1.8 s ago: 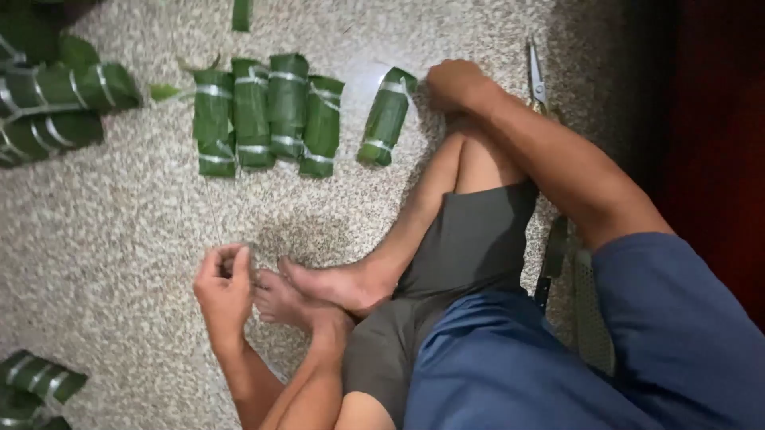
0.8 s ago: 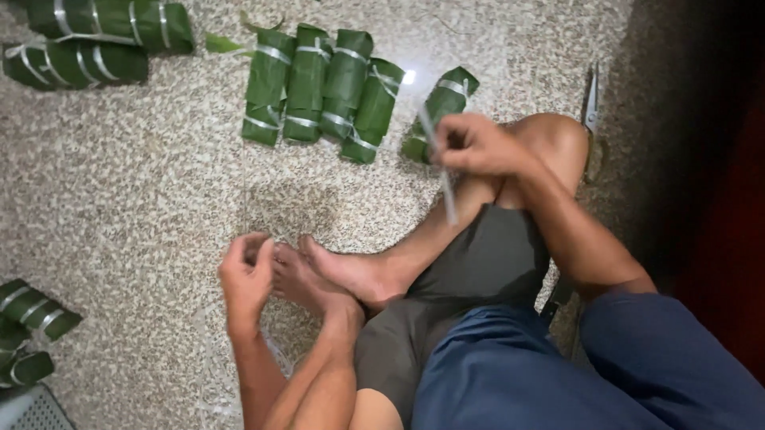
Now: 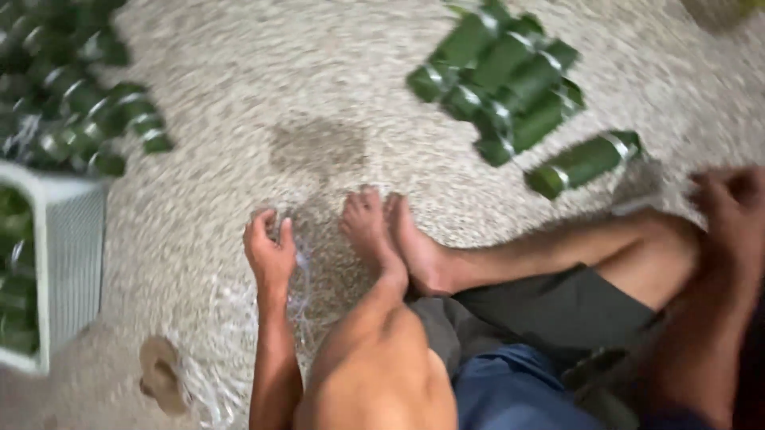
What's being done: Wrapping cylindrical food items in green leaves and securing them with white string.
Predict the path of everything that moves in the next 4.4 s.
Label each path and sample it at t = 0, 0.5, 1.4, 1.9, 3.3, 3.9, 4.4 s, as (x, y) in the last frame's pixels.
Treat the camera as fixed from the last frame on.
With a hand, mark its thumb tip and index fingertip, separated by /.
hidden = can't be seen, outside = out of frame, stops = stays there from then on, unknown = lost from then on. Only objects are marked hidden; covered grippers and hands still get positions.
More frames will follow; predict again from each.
white plastic string: hidden hidden (354, 194) (457, 201) (545, 216) hidden hidden
left hand: (287, 225)/(273, 215) (288, 210)/(279, 193) (267, 200)/(271, 195) (253, 182)/(252, 180) (410, 12)/outside (385, 11)/outside outside
right hand: (707, 182)/(716, 181) (702, 165)/(721, 168) (439, 185)/(437, 201) (661, 229)/(654, 235) (670, 213)/(678, 243) (685, 207)/(690, 243) (674, 201)/(682, 234)

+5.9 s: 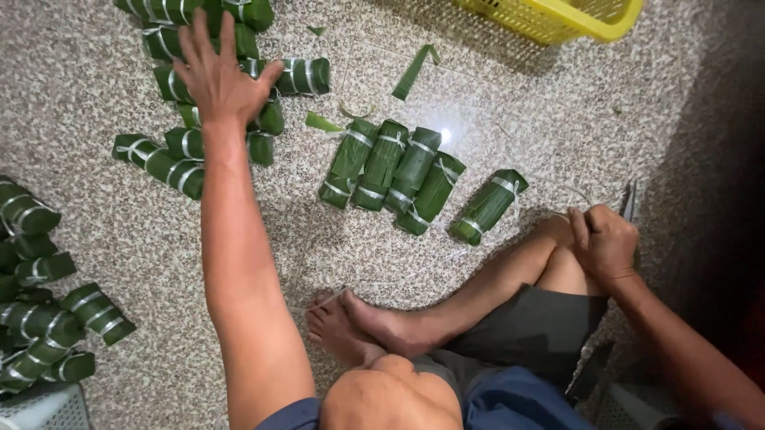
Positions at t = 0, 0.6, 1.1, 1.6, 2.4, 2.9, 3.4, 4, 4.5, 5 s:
green leaf-wrapped roll tied with white string: (349, 162) (349, 162) (349, 162) (349, 162) (349, 162) (349, 162) (349, 162) (344, 156) (363, 221) (377, 266)
white plastic string: hidden hidden hidden hidden hidden hidden (395, 217) (468, 216) hidden hidden
green leaf-wrapped roll tied with white string: (200, 42) (188, 56) stops
left hand: (283, 61)/(226, 14) (388, 174)/(383, 136) (433, 205)/(438, 171) (470, 235)/(479, 186) (488, 136)/(517, 74) (467, 292)/(459, 241) (343, 250)/(366, 255) (349, 175)/(312, 156) (376, 249)/(353, 233) (399, 297)/(357, 265)
right hand: (575, 209)/(594, 233) (575, 212)/(595, 235) (569, 211)/(590, 232) (562, 217)/(582, 237) (561, 219)/(578, 241) (461, 265)/(484, 277) (473, 203)/(488, 228) (451, 213)/(437, 226) (422, 231)/(402, 220) (381, 286)/(380, 214)

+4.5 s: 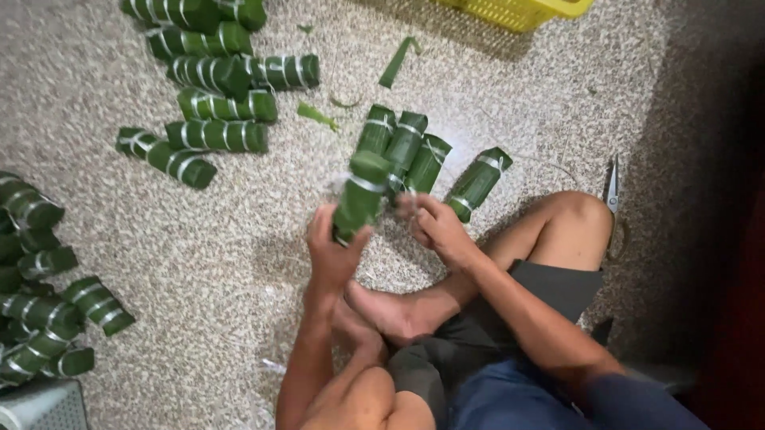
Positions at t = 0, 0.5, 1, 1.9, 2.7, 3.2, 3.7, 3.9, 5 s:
green leaf-wrapped roll tied with white string: (361, 196) (374, 223) (374, 233) (371, 242) (366, 249) (346, 243) (374, 253) (376, 254) (380, 265)
white plastic string: hidden hidden hidden hidden hidden (378, 199) (358, 227) (342, 236) (380, 263)
left hand: (373, 226)/(352, 211) (396, 257)/(356, 223) (361, 243)/(358, 235) (359, 246)/(355, 239) (357, 266)/(361, 226) (330, 243)/(353, 224) (376, 277)/(353, 227) (378, 274)/(363, 226) (388, 286)/(371, 256)
right hand: (416, 202)/(398, 198) (379, 244)/(377, 185) (386, 215)/(375, 202) (376, 234)/(368, 203) (362, 229)/(355, 211) (393, 200)/(388, 211) (376, 235)/(365, 226) (373, 244)/(366, 238) (363, 250)/(364, 245)

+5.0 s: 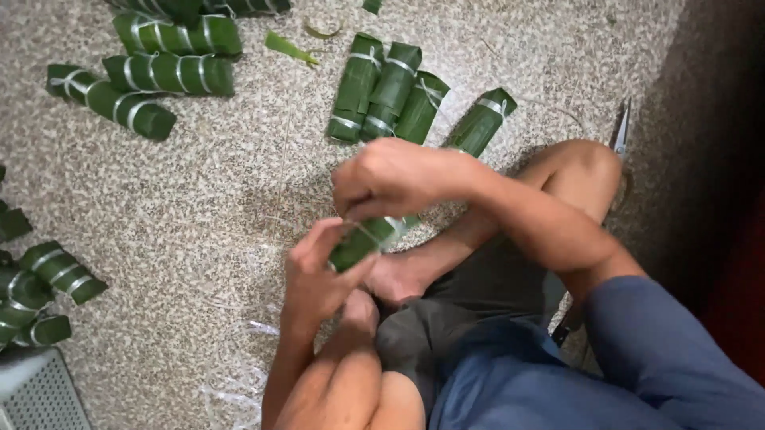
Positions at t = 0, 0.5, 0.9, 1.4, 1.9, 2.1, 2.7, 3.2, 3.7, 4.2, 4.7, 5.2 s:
green leaf-wrapped roll tied with white string: (368, 239) (322, 224) (332, 222) (345, 180) (317, 207) (309, 206) (294, 195) (303, 196) (308, 197) (320, 198) stops
white plastic string: (368, 234) (325, 209) (335, 205) (339, 193) (318, 224) (313, 221) (304, 204) (305, 187) (304, 187) (301, 202) (298, 205) (324, 190)
left hand: (377, 257)/(357, 227) (311, 238)/(301, 211) (326, 235)/(314, 209) (336, 211)/(330, 197) (257, 162)/(269, 176) (245, 168)/(258, 173) (227, 167)/(239, 172) (289, 185)/(297, 189) (307, 184)/(303, 182) (314, 190)/(315, 194) (315, 190)/(314, 188) (319, 192)/(318, 197)
right hand: (348, 222)/(349, 215) (339, 232)/(338, 226) (348, 221)/(357, 223) (330, 195)/(336, 195) (323, 235)/(330, 203) (315, 227)/(341, 206) (302, 215)/(326, 206) (307, 192)/(331, 194) (306, 190)/(322, 194) (304, 201)/(314, 203) (315, 186)/(326, 183) (317, 167)/(324, 169)

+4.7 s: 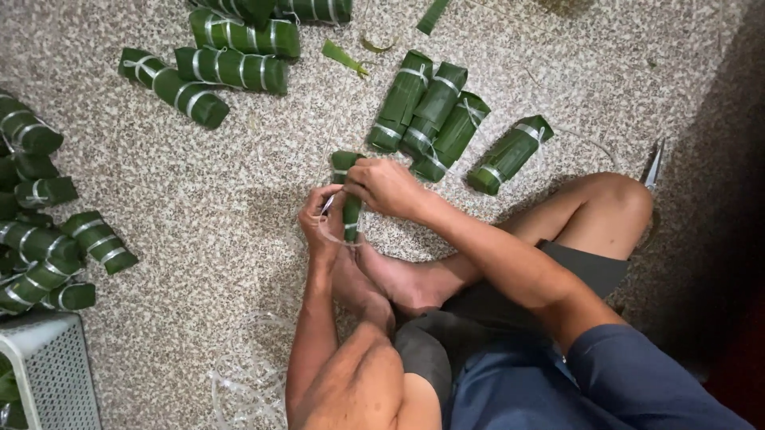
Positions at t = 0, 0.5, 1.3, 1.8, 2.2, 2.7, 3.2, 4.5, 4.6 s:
white plastic string: (327, 205) (353, 194) (338, 194) (333, 198) (362, 198) (369, 192) (396, 200) (390, 164) (390, 164)
right hand: (346, 189)/(356, 188) (351, 170)/(356, 174) (370, 204)/(377, 198) (362, 203)/(365, 192) (363, 214)/(368, 210) (364, 192)/(363, 200) (464, 219)/(468, 193) (349, 191)/(351, 189) (349, 191)/(352, 190)

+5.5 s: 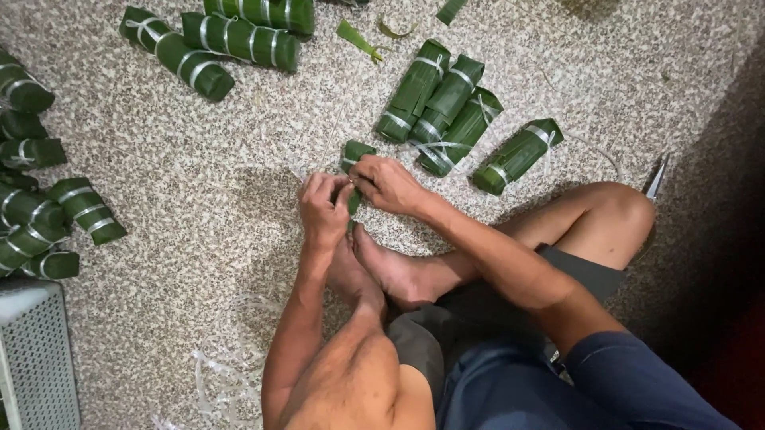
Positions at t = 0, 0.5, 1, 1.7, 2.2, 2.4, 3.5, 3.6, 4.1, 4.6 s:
scissors with pale yellow handles: (653, 191) (653, 191) (653, 191) (666, 205) (440, 209) (405, 199) (360, 192) (369, 216) (447, 214) (501, 213)
white plastic string: (351, 178) (352, 177) (347, 152) (278, 183) (177, 234) (162, 260) (427, 385) (321, 346) (252, 292) (399, 215)
left hand: (353, 185)/(347, 185) (346, 190)/(346, 192) (329, 177)/(333, 179) (188, 168)/(219, 162) (27, 328)/(21, 327) outside outside (294, 420)/(307, 396) (268, 211)/(280, 191) (481, 288)/(470, 284)
right hand: (355, 184)/(357, 183) (371, 180)/(377, 174) (477, 218)/(484, 164) (650, 233)/(658, 231) (462, 237)/(471, 204) (426, 229)/(439, 191) (382, 212)/(396, 194) (391, 235)/(402, 204) (466, 234)/(476, 214) (444, 137)/(371, 179)

